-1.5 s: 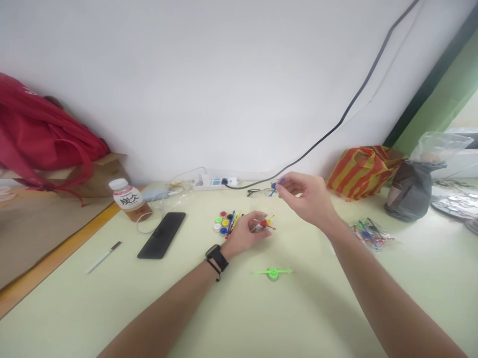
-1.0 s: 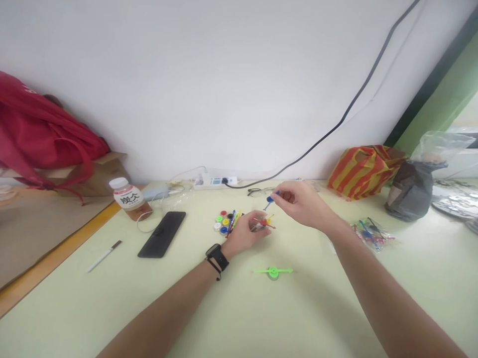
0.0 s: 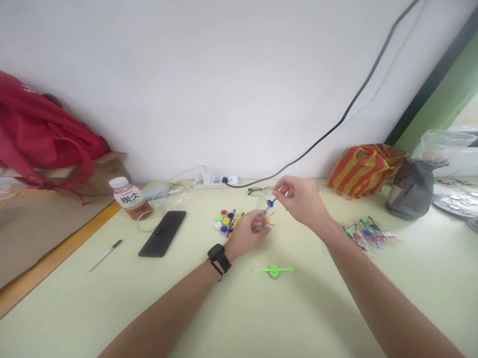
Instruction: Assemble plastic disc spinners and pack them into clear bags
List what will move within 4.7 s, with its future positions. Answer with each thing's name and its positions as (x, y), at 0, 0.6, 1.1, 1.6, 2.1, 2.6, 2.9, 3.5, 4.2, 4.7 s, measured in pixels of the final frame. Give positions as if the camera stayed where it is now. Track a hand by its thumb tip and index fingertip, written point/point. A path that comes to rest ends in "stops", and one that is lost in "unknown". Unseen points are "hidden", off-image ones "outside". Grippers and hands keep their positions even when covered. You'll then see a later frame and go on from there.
blue arrow spinner: (270, 204) (263, 218) (261, 217) (257, 216) (260, 216) (261, 217) (261, 218) (260, 219) hidden hidden
green arrow spinner: (274, 271) (274, 271) (274, 273) (267, 203) (268, 194) (265, 201) (278, 195) (269, 198) (261, 214) (260, 218)
right hand: (276, 194)/(277, 194) (274, 194)/(276, 200) (268, 275)/(260, 268) (275, 195)/(272, 195) (276, 189)/(273, 190) (276, 192)/(273, 192) (285, 188)/(280, 187) (281, 192)/(277, 190) (267, 198)/(273, 210) (269, 224)/(272, 219)

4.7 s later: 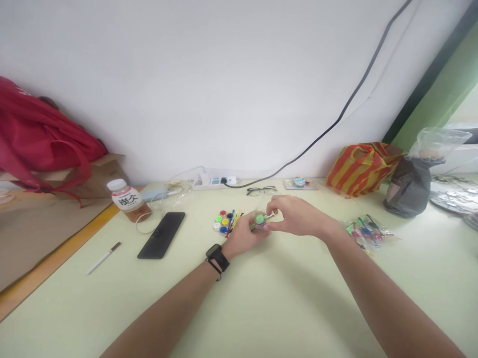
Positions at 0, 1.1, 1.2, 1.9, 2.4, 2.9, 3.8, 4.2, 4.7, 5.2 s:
clear bag of spinners: (258, 224) (258, 215) (260, 216) (259, 217) (246, 201) (245, 203) (254, 214) (256, 243) (257, 269) (256, 265)
left hand: (272, 233)/(270, 222) (262, 198)/(271, 194) (264, 200)/(272, 195) (261, 197)/(269, 194) (236, 180)/(241, 179) (234, 178)/(241, 179) (249, 186)/(257, 188) (250, 209)/(258, 208) (250, 230)/(256, 227) (244, 227)/(249, 227)
right hand: (268, 224)/(271, 219) (266, 215)/(262, 205) (269, 215)/(262, 207) (268, 209)/(266, 201) (262, 217)/(266, 222) (260, 216)/(256, 215) (266, 203)/(266, 206) (269, 212)/(271, 218) (267, 244)/(266, 230) (271, 252)/(269, 237)

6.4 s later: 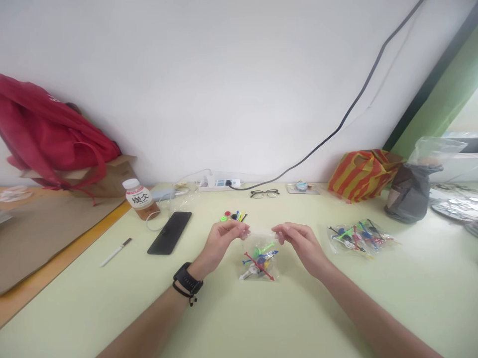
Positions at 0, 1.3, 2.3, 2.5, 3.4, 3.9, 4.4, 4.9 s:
right hand: (280, 230)/(273, 235) (271, 237)/(271, 236) (274, 235)/(271, 233) (273, 235)/(271, 231) (276, 234)/(271, 235) (272, 236)/(270, 235) (278, 235)/(270, 235) (274, 239)/(271, 231)

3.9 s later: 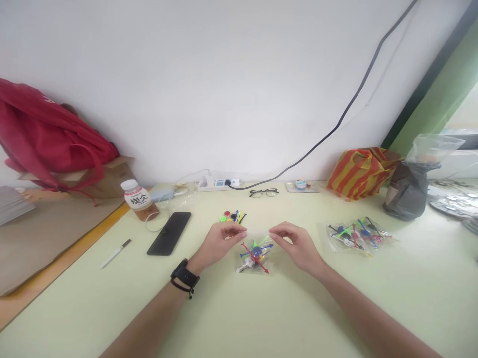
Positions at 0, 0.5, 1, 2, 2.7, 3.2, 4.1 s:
clear bag of spinners: (255, 256) (257, 252) (256, 256) (258, 274) (258, 260) (336, 211) (330, 210)
red plastic disc: (226, 214) (226, 214) (226, 214) (226, 214) (226, 214) (226, 214) (251, 226)
green plastic disc: (223, 219) (223, 219) (223, 219) (223, 219) (223, 219) (223, 219) (247, 232)
yellow plastic arrow: (240, 218) (240, 218) (240, 218) (240, 218) (240, 218) (240, 218) (254, 241)
black plastic arrow: (243, 219) (243, 219) (243, 219) (243, 219) (243, 219) (243, 219) (267, 242)
blue plastic arrow: (236, 218) (236, 218) (236, 218) (236, 218) (236, 218) (236, 218) (257, 245)
red plastic arrow: hidden hidden hidden hidden hidden (235, 226) (259, 248)
green plastic arrow: hidden hidden hidden hidden hidden (238, 227) (266, 246)
left hand: (247, 235)/(248, 231) (245, 235)/(247, 233) (247, 233)/(248, 236) (257, 248)/(256, 254) (253, 236)/(250, 244) (217, 208)/(218, 207) (252, 249)/(261, 231)
right hand: (271, 235)/(269, 234) (277, 233)/(270, 234) (274, 237)/(271, 230) (269, 250)/(275, 260) (272, 239)/(273, 248) (329, 203)/(325, 204) (271, 247)/(262, 232)

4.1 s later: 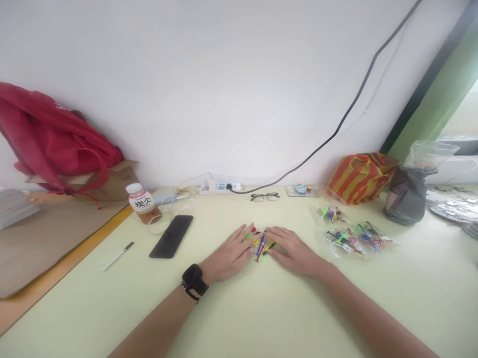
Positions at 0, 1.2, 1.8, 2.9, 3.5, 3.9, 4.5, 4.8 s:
yellow plastic disc: hidden (252, 241) (254, 247) (261, 247) (263, 249) (264, 256) (269, 252) (269, 248)
yellow plastic arrow: (257, 244) (270, 253) (272, 258) (258, 248) (261, 252) (263, 258) (269, 256) (270, 250)
black plastic arrow: (269, 246) (293, 228) stops
blue plastic arrow: (260, 248) (267, 234) stops
red plastic arrow: (261, 252) (264, 252) (262, 254) (278, 235) stops
green plastic arrow: (267, 250) hidden (292, 231) stops
left hand: (254, 252)/(263, 234) (253, 247)/(257, 240) (257, 250)/(258, 253) (269, 261)/(270, 248) (269, 257)/(269, 253) (271, 262)/(269, 261) (268, 254)/(269, 251) (268, 254)/(266, 244)
right hand: (273, 251)/(264, 235) (275, 259)/(268, 258) (275, 258)/(263, 256) (266, 252)/(264, 244) (268, 255)/(269, 251) (270, 259)/(270, 258) (278, 250)/(275, 245) (282, 246)/(275, 233)

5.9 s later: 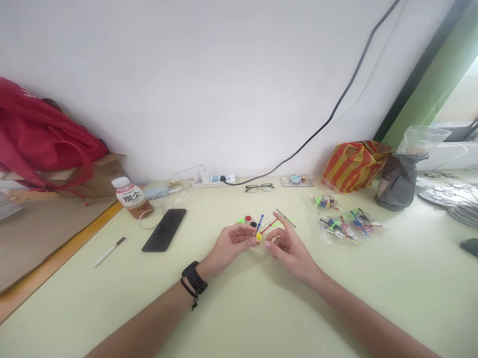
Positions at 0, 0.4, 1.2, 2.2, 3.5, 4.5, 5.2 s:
yellow plastic disc: (258, 237) (260, 239) (278, 224) (307, 232) stops
black plastic disc: (253, 224) (253, 224) (253, 224) (251, 239) (258, 242) (259, 249) (262, 247)
yellow plastic arrow: (258, 239) (260, 241) (278, 224) (308, 233) stops
black plastic arrow: (286, 219) (286, 219) (286, 219) (288, 216) (262, 243) (258, 251) (263, 250)
left hand: (259, 242)/(257, 234) (259, 242)/(256, 235) (248, 233)/(251, 224) (251, 242)/(253, 241) (265, 255)/(262, 242) (263, 253)/(265, 250) (261, 251)/(261, 247)
right hand: (267, 242)/(268, 220) (270, 235)/(281, 251) (281, 231)/(280, 234) (300, 227)/(299, 225) (268, 241)/(266, 246) (269, 252)/(265, 256) (272, 242)/(269, 225)

